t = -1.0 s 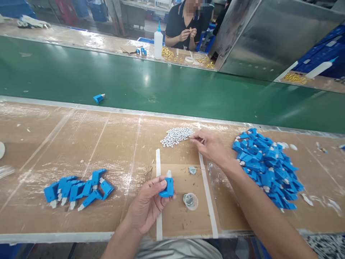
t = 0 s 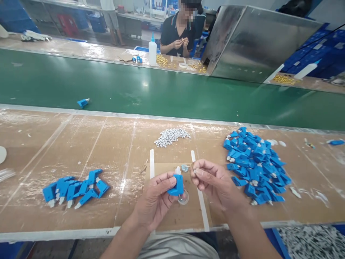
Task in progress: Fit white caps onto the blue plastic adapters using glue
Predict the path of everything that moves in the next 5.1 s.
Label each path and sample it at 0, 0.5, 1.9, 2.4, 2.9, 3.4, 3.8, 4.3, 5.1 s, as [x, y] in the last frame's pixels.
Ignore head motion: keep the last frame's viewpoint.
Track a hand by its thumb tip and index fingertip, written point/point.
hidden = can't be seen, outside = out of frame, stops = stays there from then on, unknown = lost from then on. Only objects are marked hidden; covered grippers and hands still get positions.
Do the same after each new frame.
blue plastic adapter: [176, 185] [185, 187] [184, 175] [155, 136] [133, 107] stops
blue plastic adapter: hidden hidden hidden hidden hidden [203, 150] [166, 192] [162, 189] [177, 192]
thin wooden glue stick: hidden hidden hidden hidden hidden hidden [184, 194] [188, 192] [197, 188]
small white cap: [195, 171] [201, 184] hidden hidden hidden hidden hidden hidden hidden
left hand: [176, 179]/[181, 181] [191, 186]/[193, 184] [196, 167]/[194, 165] [180, 105]/[176, 101] [235, 139]/[229, 141] [201, 147]/[202, 149] [165, 186]/[166, 188] [163, 183]/[164, 183] [176, 186]/[182, 191]
right hand: [197, 171]/[194, 172] [203, 184]/[200, 187] [206, 182]/[205, 185] [241, 208]/[237, 215] [258, 208]/[253, 217] [215, 195]/[215, 201] [188, 190]/[188, 195] [183, 191]/[181, 195] [207, 181]/[203, 184]

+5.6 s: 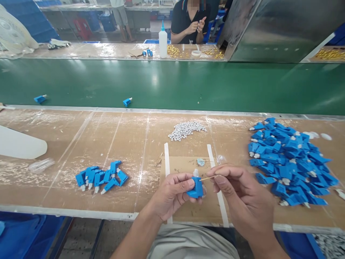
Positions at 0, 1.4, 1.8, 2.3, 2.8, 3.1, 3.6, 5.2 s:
blue plastic adapter: [196, 187] [179, 184] [182, 189] [180, 187] [172, 180] [183, 184] [194, 185] [186, 140]
thin wooden glue stick: [208, 178] [204, 169] [205, 165] [208, 162] [210, 157] hidden hidden hidden
small white cap: hidden hidden hidden hidden [221, 160] [230, 170] [220, 178] hidden
left hand: [195, 181]/[202, 186] [171, 172]/[177, 172] [168, 168]/[172, 170] [168, 169]/[172, 170] [176, 172]/[180, 173] [195, 178]/[198, 182] [208, 181]/[212, 179] [205, 130]/[204, 132]
right hand: [218, 177]/[214, 176] [205, 170]/[203, 171] [192, 131]/[192, 135] [193, 134]/[195, 138] [223, 163]/[218, 158] [231, 169]/[228, 171] [222, 179]/[217, 182] [243, 169]/[234, 170]

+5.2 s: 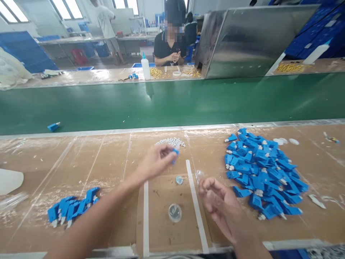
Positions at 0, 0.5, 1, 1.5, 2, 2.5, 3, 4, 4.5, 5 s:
blue plastic adapter: [175, 155] [138, 121] stops
blue plastic adapter: hidden [234, 132] [233, 126] [171, 183] [159, 199] [167, 207] [168, 209] [159, 205] [155, 200] [157, 201]
thin wooden glue stick: hidden hidden hidden [184, 206] [177, 213] [179, 210] [174, 210] [175, 213] hidden hidden
left hand: [177, 152]/[178, 152] [207, 128]/[205, 124] [243, 130]/[239, 129] [170, 183]/[172, 172] [158, 198]/[162, 188] [164, 205]/[173, 200] [166, 206]/[174, 200] [157, 205]/[166, 196] [151, 198]/[157, 189] [153, 198]/[160, 190]
right hand: [207, 191]/[204, 191] [231, 209]/[226, 213] [251, 222]/[246, 231] [185, 208]/[183, 203] [178, 212]/[175, 215] [189, 206]/[188, 206] [182, 207]/[178, 208] [182, 212]/[179, 216] [189, 147]/[186, 148] [187, 146]/[184, 147]

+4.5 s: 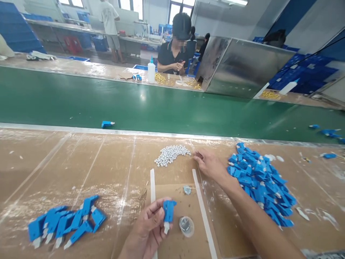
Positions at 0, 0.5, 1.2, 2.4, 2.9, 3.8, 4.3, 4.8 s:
blue plastic adapter: [168, 213] [173, 217] [174, 217] [197, 211] [195, 213] [201, 218] [195, 215] [175, 150]
small white cap: hidden hidden [191, 154] [211, 226] hidden hidden hidden hidden
left hand: [165, 210]/[169, 200] [168, 210]/[172, 201] [169, 210]/[172, 201] [197, 211]/[200, 216] [193, 214]/[198, 218] [208, 222]/[209, 229] [210, 230]/[209, 212] [187, 153]/[186, 151]
right hand: [197, 156]/[194, 156] [193, 155]/[190, 155] [194, 155]/[192, 157] [215, 225]/[211, 228] [213, 226]/[205, 230] [215, 235]/[215, 243] [223, 249]/[221, 239] [229, 228]/[223, 229]

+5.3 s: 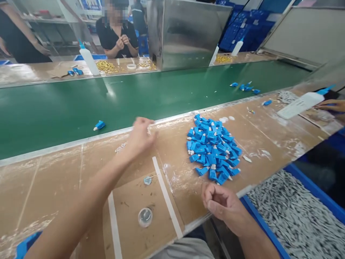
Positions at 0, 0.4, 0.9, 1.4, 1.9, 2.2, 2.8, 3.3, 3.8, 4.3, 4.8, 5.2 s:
blue plastic adapter: hidden hidden [178, 132] [110, 237] [109, 235] [119, 234] [129, 242] [129, 242] [128, 242] [115, 232] [117, 228] [119, 229]
thin wooden glue stick: hidden hidden hidden [147, 222] [148, 221] [150, 221] [131, 234] [129, 238] [127, 238] [159, 192] hidden hidden
right hand: [209, 204]/[210, 209] [222, 209]/[225, 214] [206, 217]/[210, 222] [148, 218]/[149, 215] [145, 225]/[144, 229] [156, 214]/[155, 218] [144, 228]/[138, 232] [140, 235]/[130, 245] [141, 233]/[133, 241] [161, 192]/[159, 192] [153, 150]/[151, 151] [148, 145]/[147, 149]

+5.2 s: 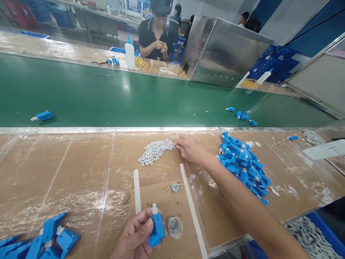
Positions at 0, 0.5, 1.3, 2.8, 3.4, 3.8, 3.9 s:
blue plastic adapter: [157, 228] [155, 231] outside outside outside outside outside
small white cap: [176, 145] [215, 178] [225, 255] hidden hidden outside outside
left hand: [155, 220]/[159, 212] [154, 225]/[158, 212] [194, 243]/[201, 248] [206, 256]/outside outside outside outside
right hand: [179, 147]/[178, 150] [213, 177]/[206, 178] [226, 258]/outside [221, 255]/outside [227, 255]/outside outside outside

